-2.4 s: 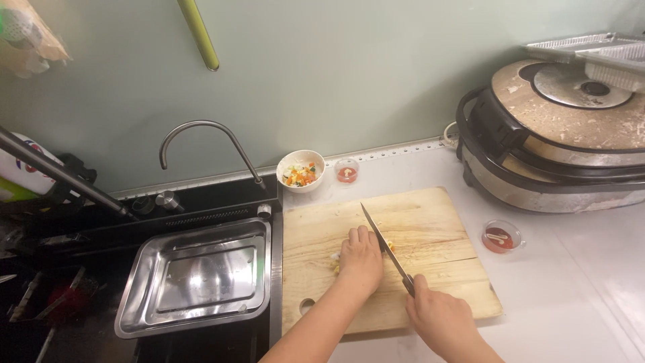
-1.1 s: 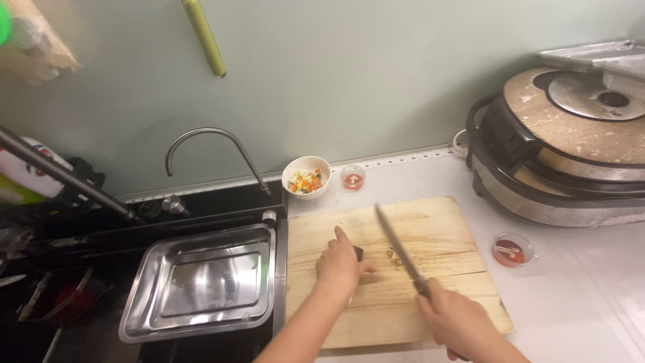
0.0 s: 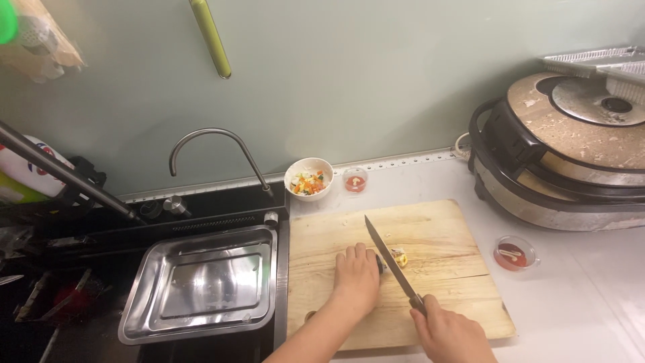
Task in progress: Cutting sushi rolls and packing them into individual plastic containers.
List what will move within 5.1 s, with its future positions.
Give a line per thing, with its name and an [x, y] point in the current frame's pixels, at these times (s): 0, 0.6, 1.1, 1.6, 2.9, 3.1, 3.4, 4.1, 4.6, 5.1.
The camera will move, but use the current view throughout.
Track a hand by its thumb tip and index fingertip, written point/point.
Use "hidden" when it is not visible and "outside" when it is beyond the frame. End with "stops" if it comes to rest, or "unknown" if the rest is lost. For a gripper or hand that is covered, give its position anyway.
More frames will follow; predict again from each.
kitchen knife with dark handle: [399, 274] [389, 271] [388, 276] [396, 280] [356, 215] [339, 190] [336, 182] [356, 188] [348, 194] [350, 198]
seaweed-wrapped sushi roll: [377, 264] [378, 261] [362, 259] [345, 257] [336, 277] stops
crumbled sushi end scraps: [399, 258] [399, 258] [399, 258] [399, 258] [320, 181] [305, 170] [302, 179] [295, 179] stops
left hand: [371, 277]/[363, 258] [375, 267]/[364, 252] [373, 268]/[364, 255] [351, 272]/[334, 253] [322, 192]/[316, 170] [305, 181]/[298, 168] [303, 183]/[295, 170] [283, 186]/[285, 162] [274, 203]/[287, 178] [273, 203]/[276, 172]
right hand: [416, 311]/[430, 317] [398, 300]/[414, 300] [399, 308]/[415, 308] [411, 309]/[425, 314] [363, 234]/[361, 216] [348, 204]/[348, 192] [358, 198]/[350, 183] [374, 207]/[371, 194] [367, 215]/[362, 201] [367, 217]/[361, 204]

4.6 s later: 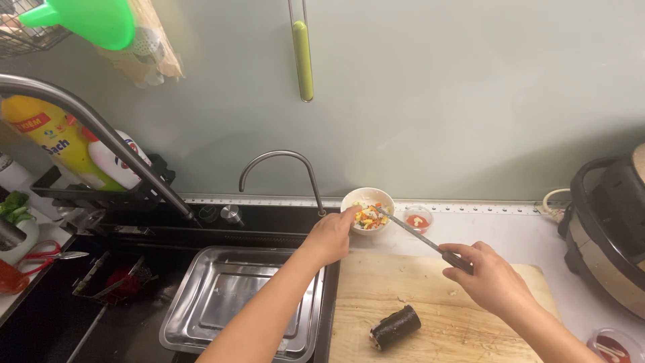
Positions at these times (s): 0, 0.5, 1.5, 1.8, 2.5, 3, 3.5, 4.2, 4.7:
kitchen knife with dark handle: [427, 242] [430, 247] [429, 251] [482, 271] [491, 344] [514, 337] outside [472, 339] [450, 305]
seaweed-wrapped sushi roll: [395, 327] [395, 327] [395, 327] [395, 327] [391, 252] [419, 311] [445, 306] [439, 302] [438, 303]
left hand: [341, 234]/[358, 210] [338, 233]/[346, 201] [342, 242]/[344, 218] [400, 288]/[396, 269] [401, 261]/[391, 243] [427, 333]/[420, 303] [446, 325]/[443, 295] [436, 315]/[427, 294] [433, 317]/[426, 297]
right hand: [449, 271]/[443, 252] [449, 274]/[441, 256] [451, 284]/[446, 264] [498, 304]/[499, 289] outside outside outside outside [461, 340]/[475, 352]

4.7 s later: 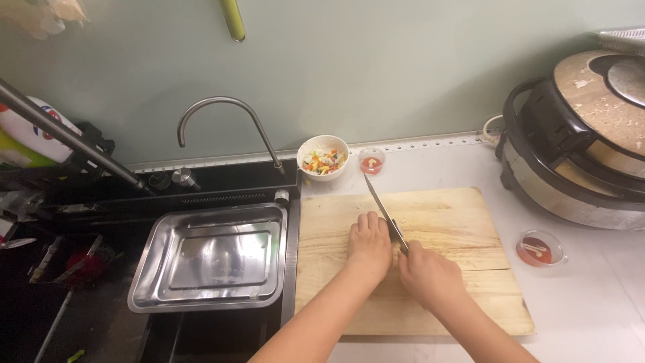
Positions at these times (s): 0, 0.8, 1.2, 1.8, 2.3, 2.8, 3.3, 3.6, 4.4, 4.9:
kitchen knife with dark handle: [394, 227] [409, 256] [402, 247] [413, 243] [409, 257] [408, 262] [405, 261] [395, 249] [406, 256] [403, 250]
seaweed-wrapped sushi roll: [389, 231] [391, 233] [391, 235] [389, 235] [389, 235] [387, 236] [387, 237] [386, 235] [372, 240] [374, 243]
left hand: [383, 243]/[377, 226] [385, 238]/[378, 226] [385, 240]/[377, 225] [393, 261]/[374, 212] [384, 242]/[374, 229] [388, 247]/[372, 228] [380, 245]/[373, 231] [380, 244]/[372, 231] [387, 257]/[355, 225] [374, 255]/[364, 230]
right hand: [404, 255]/[416, 262] [420, 289]/[434, 297] [411, 273]/[429, 283] [422, 274]/[440, 288] [418, 291]/[439, 300] [418, 297]/[437, 305] [416, 295]/[436, 305] [401, 273]/[422, 288] [415, 292]/[427, 313] [410, 287]/[423, 306]

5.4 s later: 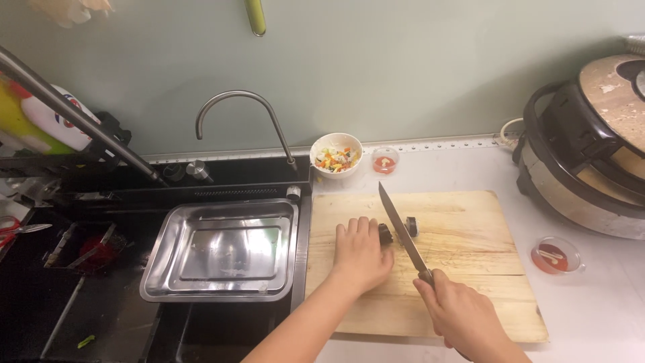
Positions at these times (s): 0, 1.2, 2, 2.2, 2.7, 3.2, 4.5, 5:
kitchen knife with dark handle: [412, 249] [393, 247] [389, 246] [412, 279] [409, 249] [391, 262] [389, 262] [408, 288]
seaweed-wrapped sushi roll: [383, 235] [382, 237] [380, 233] [383, 237] [374, 234] stops
left hand: [389, 250]/[371, 224] [384, 245]/[367, 227] [377, 242]/[366, 225] [381, 243]/[366, 226] [378, 243]/[366, 234] [364, 244]/[355, 232] stops
right hand: [418, 286]/[430, 303] [398, 272]/[414, 287] [392, 266]/[411, 273] [423, 310]/[439, 322] [416, 282]/[428, 303] [401, 291]/[420, 305] [398, 293]/[415, 298] [422, 320]/[444, 333]

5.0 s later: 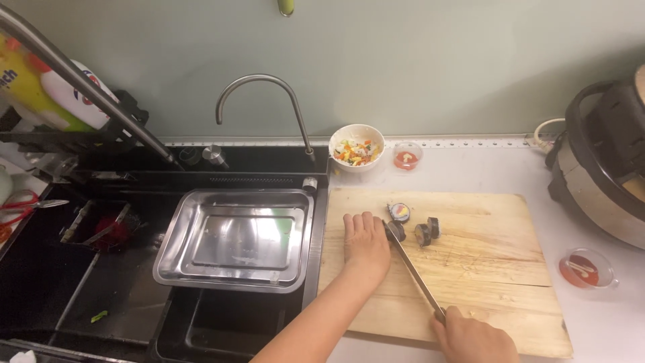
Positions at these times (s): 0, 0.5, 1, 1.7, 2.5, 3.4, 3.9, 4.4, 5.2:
kitchen knife with dark handle: [421, 284] [418, 266] [401, 262] [386, 247] [396, 258] [382, 242] [384, 243] [403, 266] [440, 248]
seaweed-wrapped sushi roll: [388, 232] [377, 233] [375, 231] [377, 233] [382, 235] [375, 230] [375, 229] [376, 231] [355, 235]
left hand: [384, 239]/[370, 222] [384, 250]/[365, 211] [385, 246]/[366, 228] [378, 244]/[360, 228] [377, 243]/[360, 223] [373, 247]/[358, 222] [371, 242]/[360, 224] [377, 242]/[361, 222] [349, 246]/[341, 235]
right hand: [435, 318]/[456, 332] [429, 295]/[444, 315] [413, 295]/[433, 301] [391, 273]/[411, 282] [405, 291]/[425, 299] [387, 263]/[404, 270] [390, 263]/[408, 273] [413, 295]/[432, 302] [447, 277]/[444, 299]

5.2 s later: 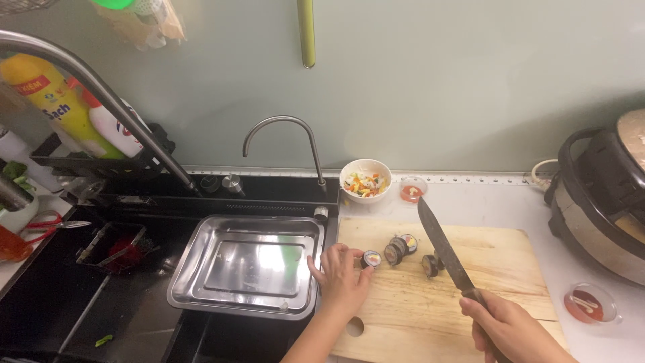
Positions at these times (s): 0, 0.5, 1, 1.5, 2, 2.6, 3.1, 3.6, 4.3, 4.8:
kitchen knife with dark handle: [458, 272] [412, 259] [417, 229] [510, 262] [480, 229] stops
round sushi slice: [408, 244] [408, 244] [408, 244] [408, 244] [408, 244] [417, 239] [423, 237] [426, 238] hidden hidden
round sushi slice: [398, 248] [398, 248] [398, 248] [398, 248] [406, 241] [406, 245] [410, 245] [417, 247] hidden hidden
left hand: [368, 268]/[361, 258] [361, 274]/[339, 242] [329, 276]/[328, 254] [402, 255]/[390, 225] [399, 250]/[399, 229] [403, 250]/[400, 227] [416, 256]/[406, 224] [423, 249]/[414, 230] [436, 242]/[429, 242] [491, 229]/[480, 243]
right hand: [465, 300]/[462, 323] [431, 290]/[432, 281] [425, 261]/[432, 248] [518, 287]/[532, 272] [439, 264]/[438, 236] [422, 243]/[423, 231] [439, 243]/[432, 222] [441, 231]/[423, 208] [463, 240]/[462, 248] [548, 252]/[532, 250]

